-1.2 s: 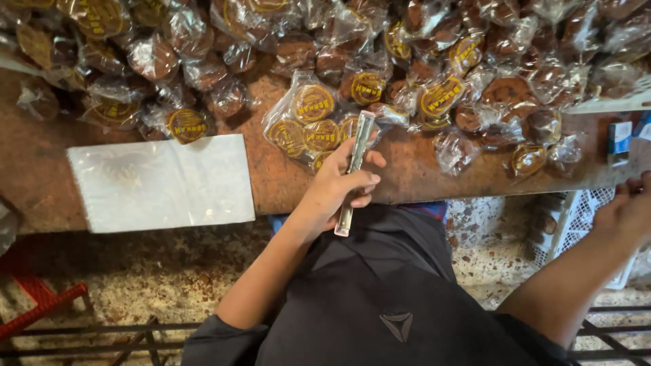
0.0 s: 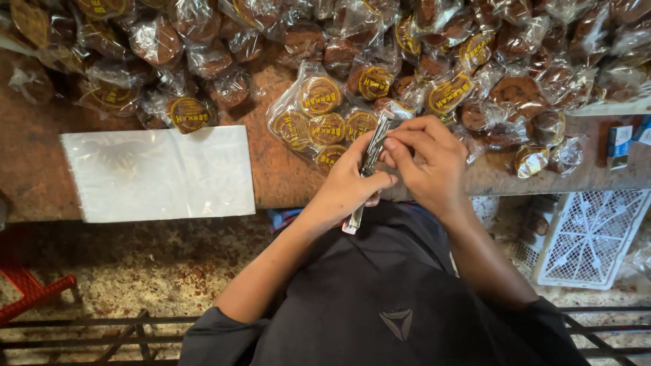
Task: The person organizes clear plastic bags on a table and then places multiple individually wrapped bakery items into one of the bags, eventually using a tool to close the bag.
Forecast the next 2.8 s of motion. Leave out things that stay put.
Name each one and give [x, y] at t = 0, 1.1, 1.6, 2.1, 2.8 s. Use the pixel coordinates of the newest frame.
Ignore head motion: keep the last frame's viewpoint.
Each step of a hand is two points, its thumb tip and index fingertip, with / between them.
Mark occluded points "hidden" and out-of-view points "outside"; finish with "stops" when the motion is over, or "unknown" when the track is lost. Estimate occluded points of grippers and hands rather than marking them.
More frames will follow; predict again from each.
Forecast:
small metal stapler: [367, 173] [381, 160] [383, 137] [440, 151] [425, 180]
clear plastic bag of wrapped cakes with yellow labels: [321, 124] [321, 124] [321, 124] [326, 126] [390, 131]
left hand: [394, 179]/[390, 139] [387, 154]/[390, 167] [368, 144]/[373, 117] [283, 104]/[281, 105] [369, 156]/[366, 151]
right hand: [388, 137]/[386, 134] [418, 129]/[408, 112] [394, 152]/[392, 128] [433, 128]/[419, 147] [390, 189]/[406, 164]

